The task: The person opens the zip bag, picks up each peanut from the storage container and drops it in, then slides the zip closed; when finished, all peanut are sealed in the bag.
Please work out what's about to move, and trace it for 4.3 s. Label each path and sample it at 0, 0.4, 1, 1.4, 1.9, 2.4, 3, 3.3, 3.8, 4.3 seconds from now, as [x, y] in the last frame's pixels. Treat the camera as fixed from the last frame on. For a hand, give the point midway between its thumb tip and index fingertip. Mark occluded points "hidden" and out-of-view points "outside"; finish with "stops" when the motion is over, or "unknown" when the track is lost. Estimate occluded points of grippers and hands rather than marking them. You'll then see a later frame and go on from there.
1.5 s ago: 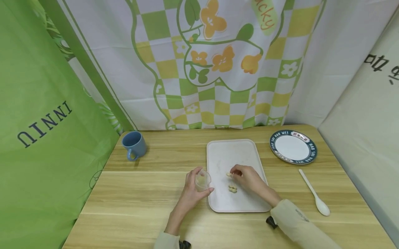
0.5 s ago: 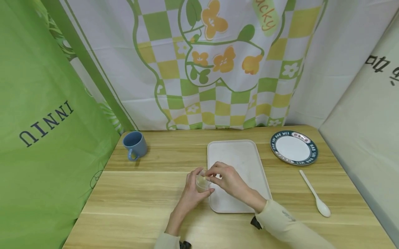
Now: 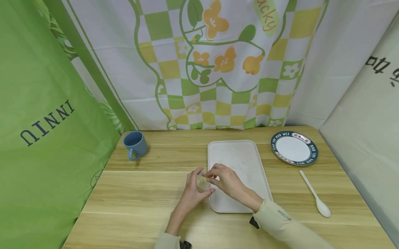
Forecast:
peanut in shell: [233, 187] [233, 187] [233, 187] [232, 187] [232, 184] [218, 172] [207, 176] hidden hidden hidden
right hand: [209, 178] [211, 174] [236, 183] [237, 186] [237, 183] [223, 172] [213, 177] [211, 178] [224, 177] [234, 192]

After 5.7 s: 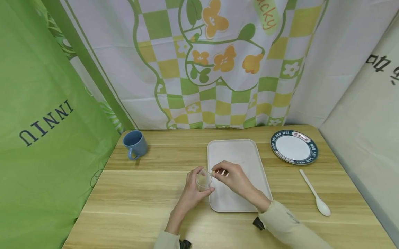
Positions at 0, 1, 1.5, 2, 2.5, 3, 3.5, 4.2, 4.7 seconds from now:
clear zip bag: [203, 180] [203, 181] [199, 181] [194, 184] [192, 188] [191, 194] stops
left hand: [211, 177] [211, 177] [206, 177] [196, 176] [184, 183] [185, 188] stops
right hand: [215, 173] [211, 178] [208, 185] [206, 177] [204, 175] [194, 184] [188, 186] [187, 187] [191, 186]

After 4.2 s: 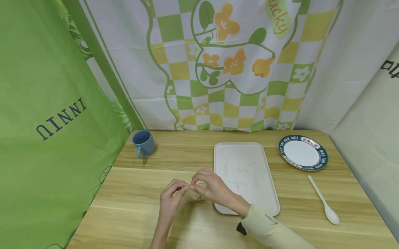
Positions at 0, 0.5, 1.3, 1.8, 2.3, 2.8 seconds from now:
left hand: [192, 187] [191, 186] [196, 187] [199, 188] stops
right hand: [194, 186] [197, 186] [199, 187] [203, 187] [207, 186] [209, 187]

